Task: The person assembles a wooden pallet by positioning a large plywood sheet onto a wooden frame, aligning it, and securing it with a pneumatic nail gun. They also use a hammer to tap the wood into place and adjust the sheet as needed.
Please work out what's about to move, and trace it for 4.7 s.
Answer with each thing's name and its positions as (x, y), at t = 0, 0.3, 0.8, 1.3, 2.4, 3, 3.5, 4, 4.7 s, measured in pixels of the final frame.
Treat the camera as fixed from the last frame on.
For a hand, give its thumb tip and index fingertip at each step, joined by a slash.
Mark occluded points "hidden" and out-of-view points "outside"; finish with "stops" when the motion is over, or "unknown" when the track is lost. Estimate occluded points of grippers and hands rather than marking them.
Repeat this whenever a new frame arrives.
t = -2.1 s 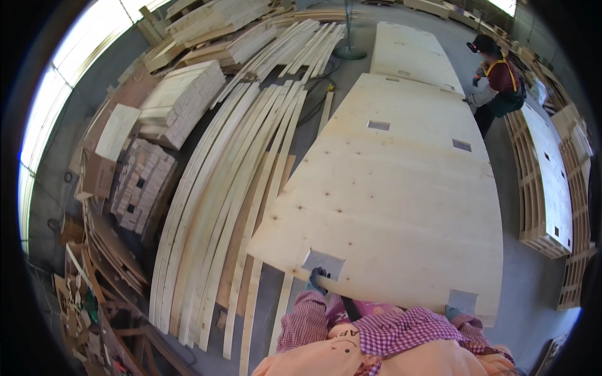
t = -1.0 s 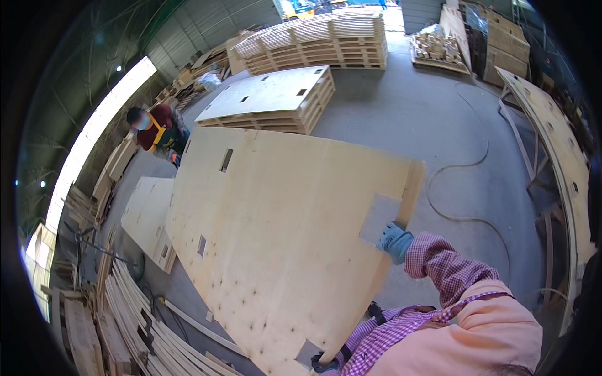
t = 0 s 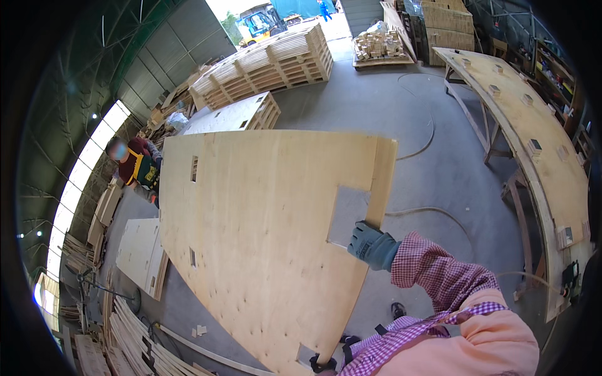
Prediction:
large plywood sheet with square cutouts: (235, 221) (258, 227) (292, 248) (333, 232) (433, 195) (463, 189) (471, 194) (501, 207) (532, 177)
left hand: (316, 337)/(321, 336) (342, 342)/(346, 341) (370, 351)/(374, 350) (411, 349)/(415, 349) outside outside outside outside outside/(489, 372)
right hand: (363, 251)/(363, 250) (419, 263)/(415, 259) (460, 303)/(458, 300) (492, 301)/(492, 298) (545, 319)/(547, 300) unknown

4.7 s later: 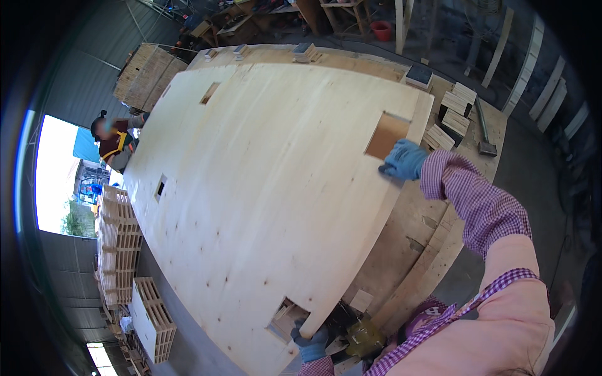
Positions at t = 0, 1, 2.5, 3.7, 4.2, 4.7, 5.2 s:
large plywood sheet with square cutouts: (230, 160) (239, 124) (239, 124) (239, 124) (247, 124) (246, 116) (249, 134)
left hand: (294, 328)/(297, 318) (314, 362)/(320, 357) (209, 369)/(214, 366) (219, 277)/(226, 275) (232, 239)/(246, 244) (226, 236)/(246, 240) (232, 239)/(247, 249)
right hand: (382, 171)/(393, 168) (386, 261)/(383, 249) (236, 350)/(237, 347) (268, 295)/(270, 290) (271, 285)/(271, 276) (258, 287)/(259, 279) (253, 299)/(258, 296)

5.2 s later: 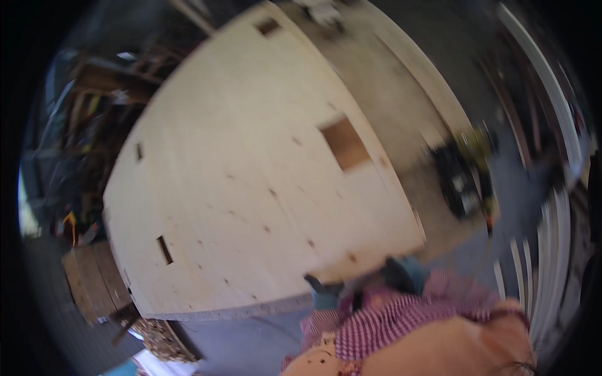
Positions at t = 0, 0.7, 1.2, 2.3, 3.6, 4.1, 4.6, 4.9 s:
large plywood sheet with square cutouts: (202, 183) (206, 169) (209, 170) (217, 167) (217, 168) (211, 168) stops
left hand: (300, 269)/(321, 259) (300, 270)/(315, 259) (289, 266)/(297, 255) (294, 274)/(307, 259) (289, 276)/(299, 265) stops
right hand: (390, 270)/(388, 263) (420, 249)/(429, 226) (398, 245)/(414, 219) (408, 250)/(416, 219) (417, 244)/(419, 216) (407, 228)/(414, 213) stops

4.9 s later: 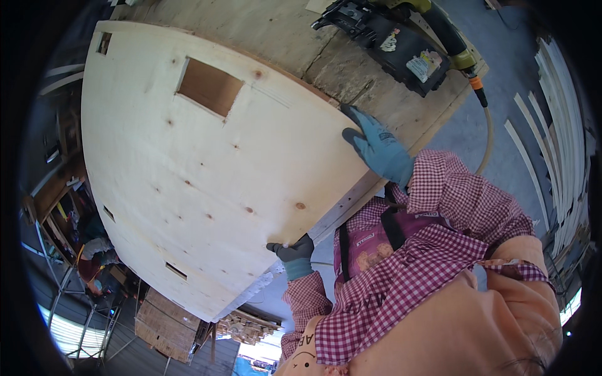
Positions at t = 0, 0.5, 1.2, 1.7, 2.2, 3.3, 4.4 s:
large plywood sheet with square cutouts: (160, 186) (159, 183) (184, 174) (186, 172) (210, 160) (214, 159) (251, 142)
left hand: (273, 234)/(277, 223) (268, 240)/(276, 224) (302, 197)/(313, 180) (319, 196)/(328, 184) (363, 165)/(336, 131) (378, 213)/(376, 199) unknown
right hand: (348, 134)/(350, 109) (363, 162)/(353, 109) (365, 160)/(331, 116) (363, 162)/(331, 117) (366, 164)/(329, 116) (370, 162)/(328, 119) (371, 147)/(343, 120)

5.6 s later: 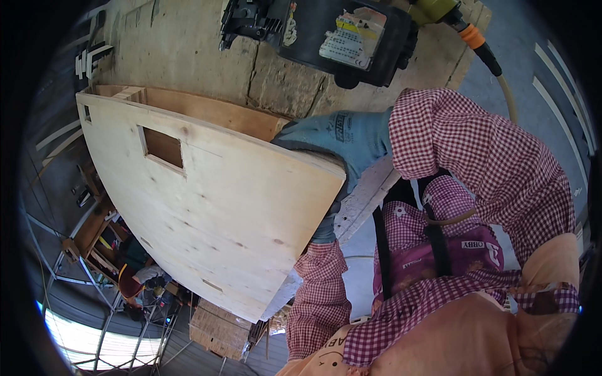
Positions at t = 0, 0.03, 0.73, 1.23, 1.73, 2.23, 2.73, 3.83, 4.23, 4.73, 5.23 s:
yellow-green and black pneumatic nail gun: (339, 23) (339, 23) (339, 23) (339, 23) (339, 23) (339, 23) (339, 23) (339, 23) outside (349, 71) (413, 279)
left hand: (320, 182)/(302, 175) (320, 181)/(302, 175) (317, 184)/(301, 177) (320, 184)/(303, 177) (319, 188)/(302, 181) (320, 188)/(302, 181) (322, 188)/(304, 180) (282, 195)/(241, 190) (284, 196)/(242, 188) (283, 187)/(242, 181) (277, 186)/(241, 180)
right hand: (336, 170)/(293, 132) (331, 174)/(289, 137) (325, 180)/(283, 130) (333, 217)/(301, 131) (327, 212)/(299, 135) unknown

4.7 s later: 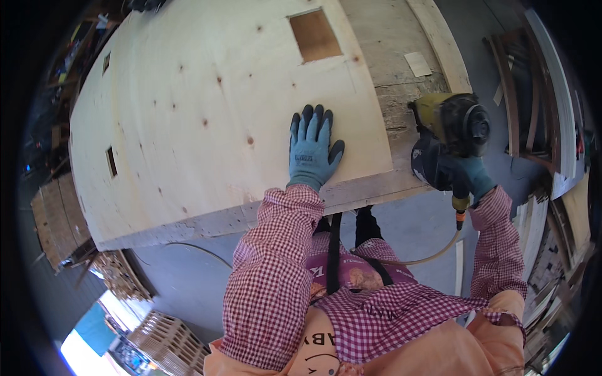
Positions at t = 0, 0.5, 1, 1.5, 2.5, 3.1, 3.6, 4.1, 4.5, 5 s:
yellow-green and black pneumatic nail gun: (448, 139) (471, 188) (442, 206) (436, 203) (453, 190) (447, 193) (422, 258) (383, 257) (382, 245) (482, 206)
left hand: (338, 142)/(328, 111) (337, 138)/(328, 110) (338, 135)/(328, 108) (336, 133)/(327, 107) (329, 133)/(324, 107) (327, 132)/(321, 107) (314, 164)/(296, 133) (260, 178)/(258, 153) (257, 178)/(259, 154) (257, 197)/(248, 165)
right hand: (443, 153)/(445, 148) (468, 237)/(465, 230) (447, 255)/(439, 241) (441, 255)/(436, 244) (457, 237)/(452, 230) (454, 242)/(446, 235) (418, 287)/(417, 283) (394, 264)/(409, 238) (391, 255)/(403, 228) (463, 214)/(468, 197)

